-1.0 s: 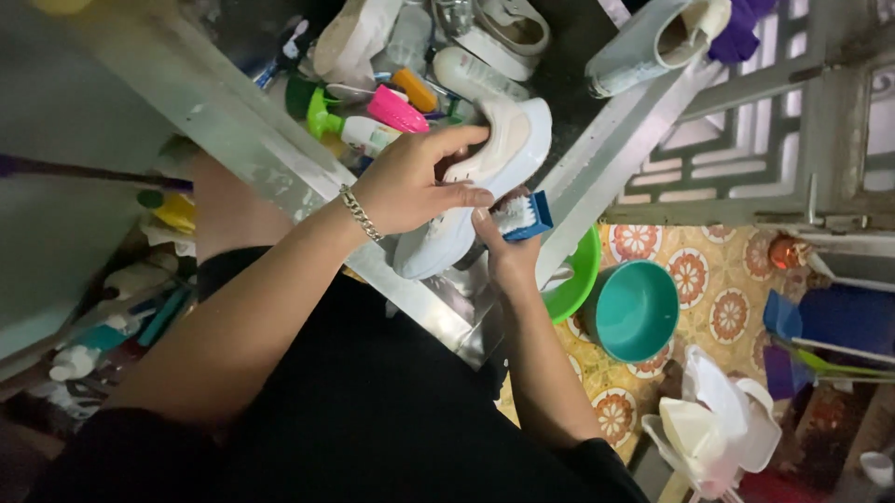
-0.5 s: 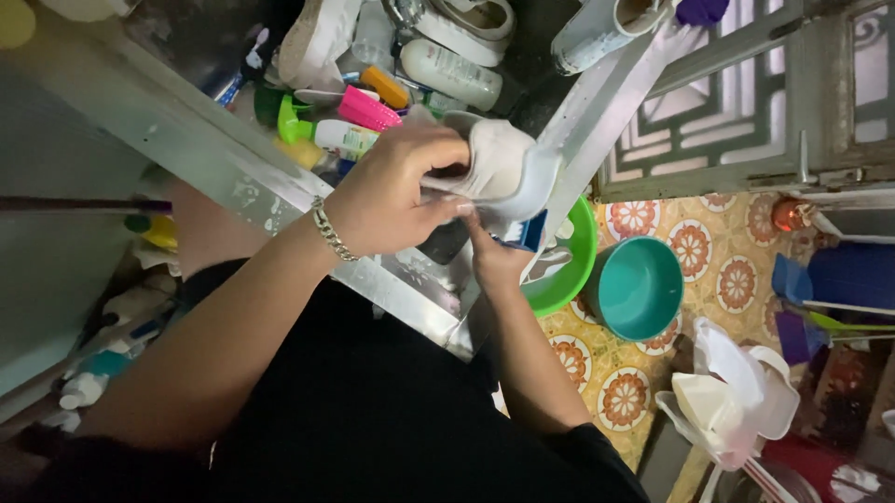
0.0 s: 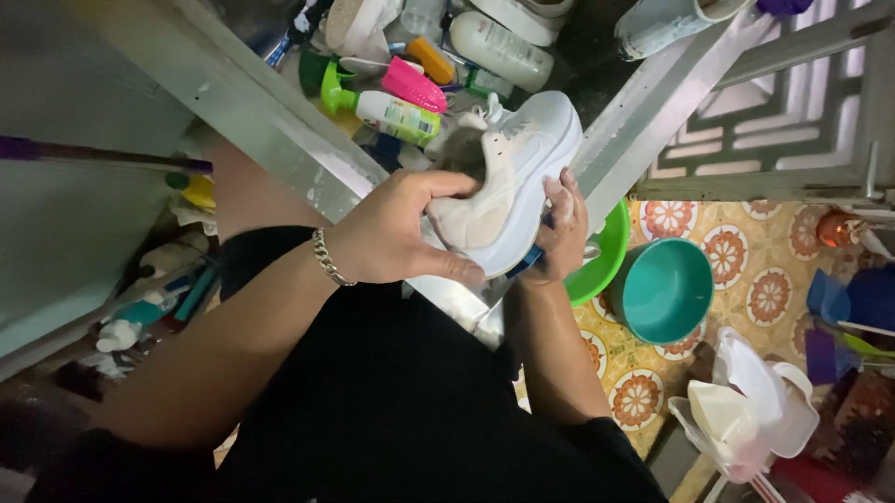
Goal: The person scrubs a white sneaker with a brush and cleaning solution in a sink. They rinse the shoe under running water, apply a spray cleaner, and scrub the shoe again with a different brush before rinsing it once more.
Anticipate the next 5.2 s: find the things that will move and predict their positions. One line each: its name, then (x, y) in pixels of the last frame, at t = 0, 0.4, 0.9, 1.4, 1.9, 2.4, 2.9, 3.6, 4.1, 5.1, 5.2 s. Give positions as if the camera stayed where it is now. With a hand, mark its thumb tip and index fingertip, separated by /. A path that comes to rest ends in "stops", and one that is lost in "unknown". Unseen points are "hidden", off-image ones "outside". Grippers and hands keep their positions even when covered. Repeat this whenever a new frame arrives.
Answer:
white sneaker: (506, 179) (464, 139) (464, 118) (480, 73) (459, 100) (462, 111) (445, 123) (456, 75) (455, 55) (479, 7) (482, 7)
blue scrub brush with white bristles: (526, 261) (519, 204) (478, 145) (441, 93) stops
left hand: (488, 280)/(488, 218) (454, 243)/(438, 191) (457, 210)/(456, 158) outside outside (508, 13)/outside (442, 53)/(434, 48) (472, 38)/outside (445, 1)/outside (435, 73)/(438, 21) (441, 63)/(440, 23)
right hand: (517, 222)/(520, 219) (491, 175)/(518, 184) (492, 111)/(453, 121) (466, 73)/(511, 57) (441, 96)/(482, 76) (437, 87)/(465, 81) (445, 36)/(467, 65) (472, 31)/(468, 38) (472, 20)/(471, 2) outside outside

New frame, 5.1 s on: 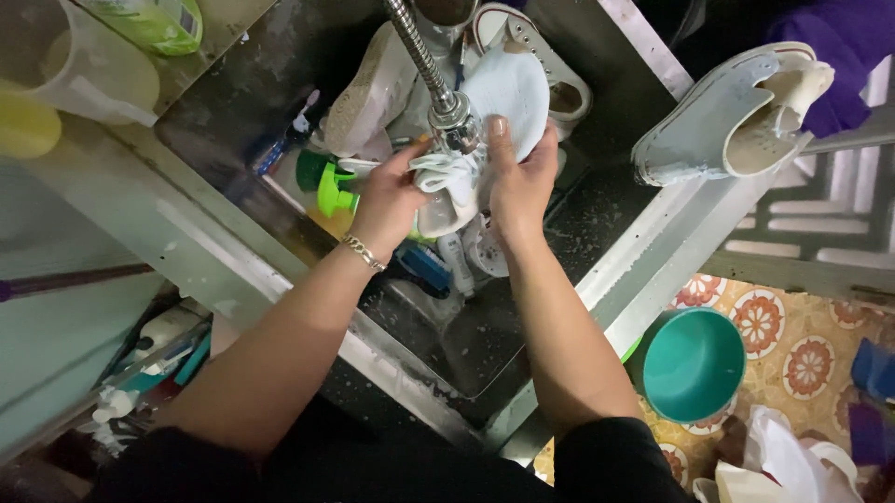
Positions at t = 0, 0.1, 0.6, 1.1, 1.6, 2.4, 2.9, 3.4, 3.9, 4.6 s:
white sneaker: (478, 140) (483, 137) (496, 129) (525, 104) (527, 108) (495, 121) (491, 136) (488, 141) (496, 138) (544, 82)
left hand: (431, 200)/(437, 144) (438, 187)/(439, 144) (445, 171)/(450, 146) (438, 170)/(458, 156) (471, 183)/(462, 160) (435, 155)/(447, 159) (502, 119)/(477, 124) (502, 133)/(469, 144) (511, 128)/(474, 114) (495, 125)/(491, 140)
right hand: (501, 114)/(514, 120) (505, 114)/(519, 121) (518, 111)/(532, 127) (550, 103)/(556, 107) (554, 100)/(561, 101) (494, 119)/(537, 88) (478, 109)/(510, 103) (484, 109)/(512, 108) (492, 104)/(494, 122) (513, 118)/(610, 62)

